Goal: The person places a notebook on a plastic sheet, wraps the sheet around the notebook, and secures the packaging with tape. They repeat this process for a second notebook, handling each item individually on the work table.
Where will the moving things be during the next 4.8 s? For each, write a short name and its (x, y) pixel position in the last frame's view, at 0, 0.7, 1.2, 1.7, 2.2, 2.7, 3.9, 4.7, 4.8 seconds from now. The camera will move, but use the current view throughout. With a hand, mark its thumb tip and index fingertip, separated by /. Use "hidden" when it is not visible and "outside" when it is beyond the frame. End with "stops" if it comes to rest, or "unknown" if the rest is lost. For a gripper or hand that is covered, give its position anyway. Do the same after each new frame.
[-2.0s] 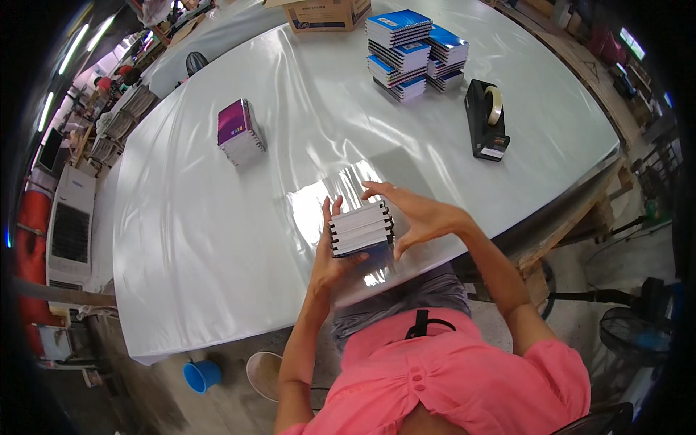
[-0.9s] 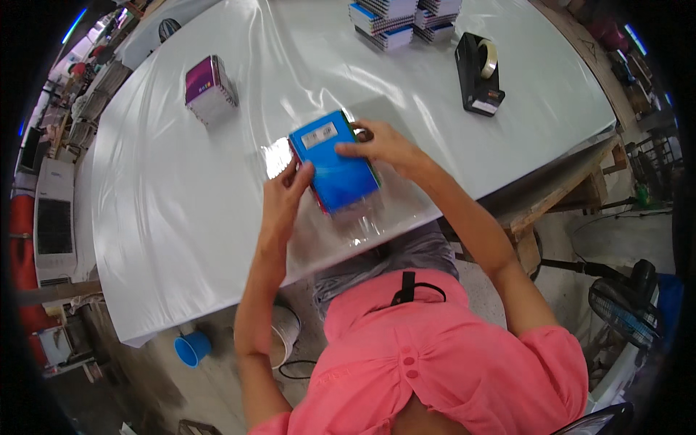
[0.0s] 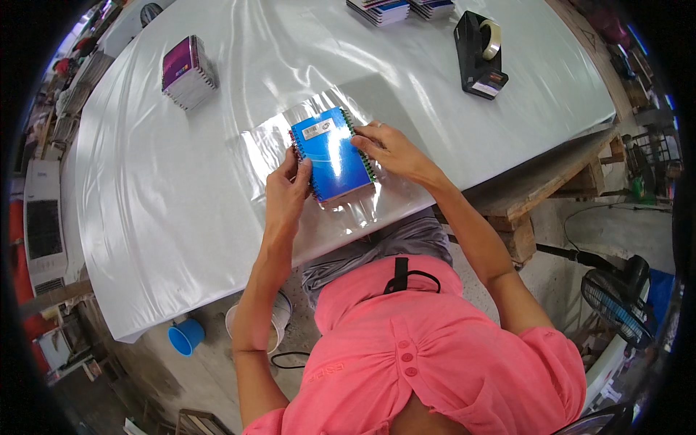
clear plastic sheet: (332, 172) (338, 171) (324, 166) (321, 166) (324, 165) (331, 162) (330, 156) (327, 153) (324, 153)
left hand: (309, 156)/(298, 145) (269, 197)/(234, 166) (309, 213)/(288, 180) (328, 206)/(301, 181) (324, 201)/(304, 181) (283, 215)/(266, 195) (307, 218)/(299, 194) (294, 203)/(281, 176) (291, 175)/(273, 147)
right hand: (349, 139)/(355, 142) (397, 147)/(417, 143) (378, 191)/(378, 168) (369, 188)/(371, 169) (370, 189)/(371, 172) (404, 158)/(421, 154) (413, 155)/(421, 142) (396, 150)/(405, 148) (372, 154)/(376, 144)

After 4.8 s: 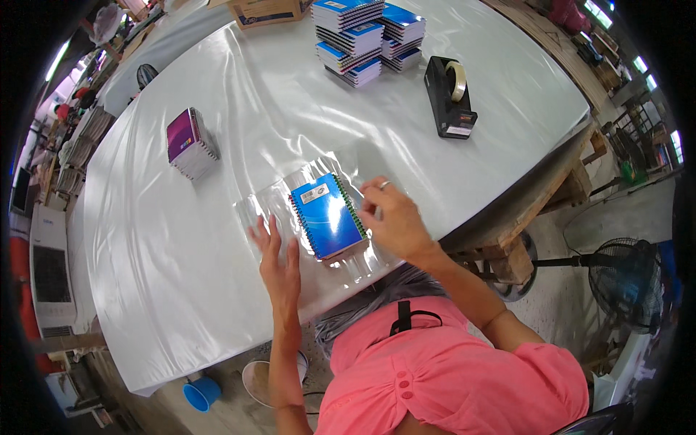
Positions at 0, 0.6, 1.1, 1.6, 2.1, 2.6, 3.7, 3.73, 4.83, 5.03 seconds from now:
clear plastic sheet: (320, 225) (309, 230) (311, 228) (311, 232) (306, 235) (307, 233) (305, 235) (306, 236) (306, 230) (318, 220)
left hand: (295, 240)/(276, 216) (337, 219)/(290, 188) (331, 220)/(285, 191) (330, 223)/(286, 197) (328, 225)/(278, 192) (326, 212)/(280, 196) (297, 278)/(267, 252) (298, 278)/(270, 253) (303, 293)/(259, 276) (339, 288)/(312, 256)
right hand: (363, 214)/(366, 204) (349, 280)/(345, 268) (336, 184)/(307, 182) (342, 147)/(343, 147) (342, 229)/(334, 215) (348, 238)/(334, 226) (352, 234)/(331, 228) (352, 234)/(331, 229) (329, 250)/(327, 234) (312, 240)/(325, 233)

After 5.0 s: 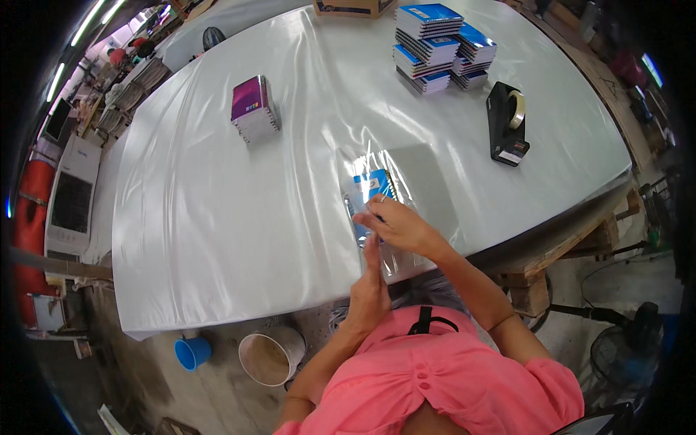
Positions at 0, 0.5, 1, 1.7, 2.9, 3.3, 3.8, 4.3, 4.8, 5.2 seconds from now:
clear plastic sheet: (369, 207) (370, 206) (372, 206) (368, 216) (377, 210) (380, 216) stops
left hand: (371, 276)/(356, 238) (368, 207)/(329, 182) (353, 212)/(323, 183) (350, 203)/(388, 174) (363, 196)/(392, 184) (372, 202)/(395, 189) (373, 197)/(405, 162) (366, 196)/(416, 149) (366, 196)/(414, 147) (365, 196)/(412, 145)
right hand: (359, 223)/(372, 221) (374, 220)/(376, 217) (369, 223)/(378, 226) (371, 218)/(377, 217) (415, 221)/(385, 216) (416, 223)/(386, 225) (413, 221)/(385, 223) (458, 198)/(450, 195) (518, 132)/(519, 137) (515, 160)/(515, 159)

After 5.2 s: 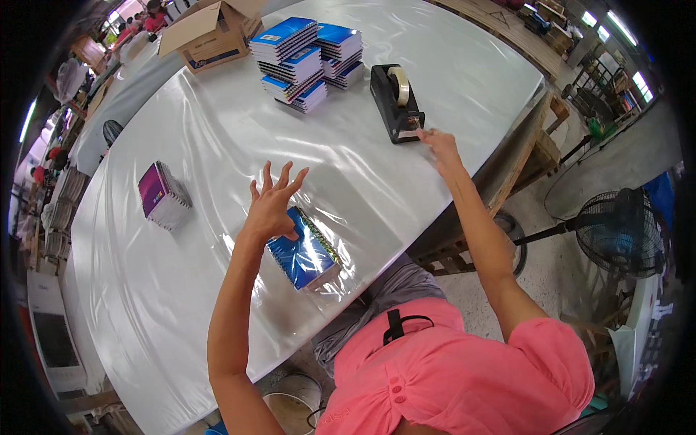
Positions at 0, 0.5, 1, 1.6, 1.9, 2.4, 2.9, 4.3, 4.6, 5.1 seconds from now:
piece of clear tape: (415, 127) (301, 224) (296, 240) hidden hidden hidden hidden hidden hidden hidden
left hand: (285, 238)/(306, 170) (290, 238)/(297, 168) (293, 239)/(300, 169) (249, 205)/(221, 183) (267, 244)/(264, 239) (285, 260)/(276, 252) (302, 279)/(266, 245) (327, 299)/(301, 283) (322, 306)/(297, 287) (272, 246)/(265, 243)
right hand: (416, 132)/(417, 132) (309, 231)/(320, 222) (304, 248)/(308, 231) (306, 249)/(323, 221) (304, 246)/(316, 223) (308, 249)/(305, 216) (322, 267)/(303, 214) (335, 295)/(318, 280) (349, 292)/(333, 285) (287, 223)/(305, 212)

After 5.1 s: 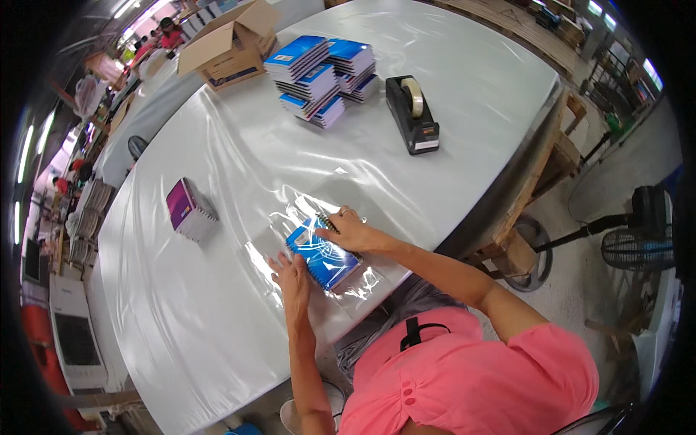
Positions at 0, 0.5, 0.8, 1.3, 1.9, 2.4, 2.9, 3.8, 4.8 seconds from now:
left hand: (298, 257)/(292, 254) (322, 287)/(283, 253) (323, 281)/(295, 253) (319, 284)/(302, 262) (317, 271)/(310, 254) (307, 252)/(281, 223) (308, 256)/(308, 239) (306, 242)/(300, 221) (319, 272)/(311, 253)
right hand: (313, 235)/(331, 224) (343, 279)/(324, 216) (342, 272)/(322, 219) (347, 276)/(333, 247) (332, 253)/(327, 247) (321, 241)/(316, 223) (321, 245)/(310, 234) (313, 234)/(315, 235) (332, 265)/(329, 248)

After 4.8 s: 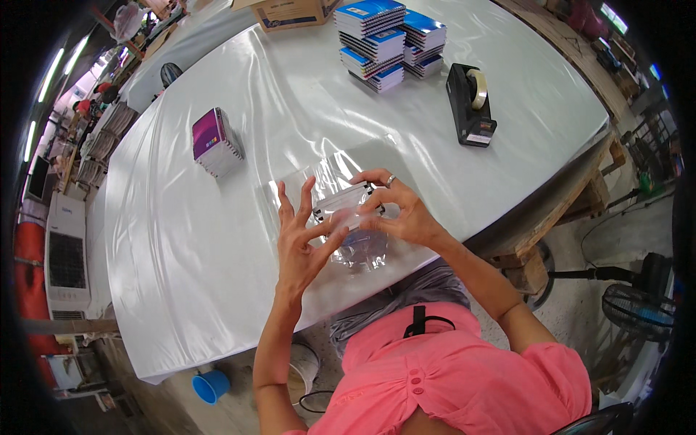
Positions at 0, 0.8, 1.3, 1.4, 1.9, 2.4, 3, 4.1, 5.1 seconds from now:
piece of clear tape: hidden hidden hidden hidden hidden hidden (487, 118) (358, 234) (350, 230)
left hand: (344, 235)/(341, 213) (338, 208)/(340, 193) (342, 249)/(344, 196) (340, 246)/(343, 194) (340, 240)/(347, 199) (340, 240)/(352, 203) (335, 242)/(352, 203) (340, 239)/(352, 203) (341, 240)/(351, 202)
right hand: (362, 231)/(363, 212) (356, 205)/(343, 190) (355, 208)/(344, 199) (353, 209)/(344, 203) (366, 227)/(355, 212) (463, 127)/(471, 115) (494, 121)/(488, 121) (364, 232)/(364, 242) (366, 255)/(360, 230)

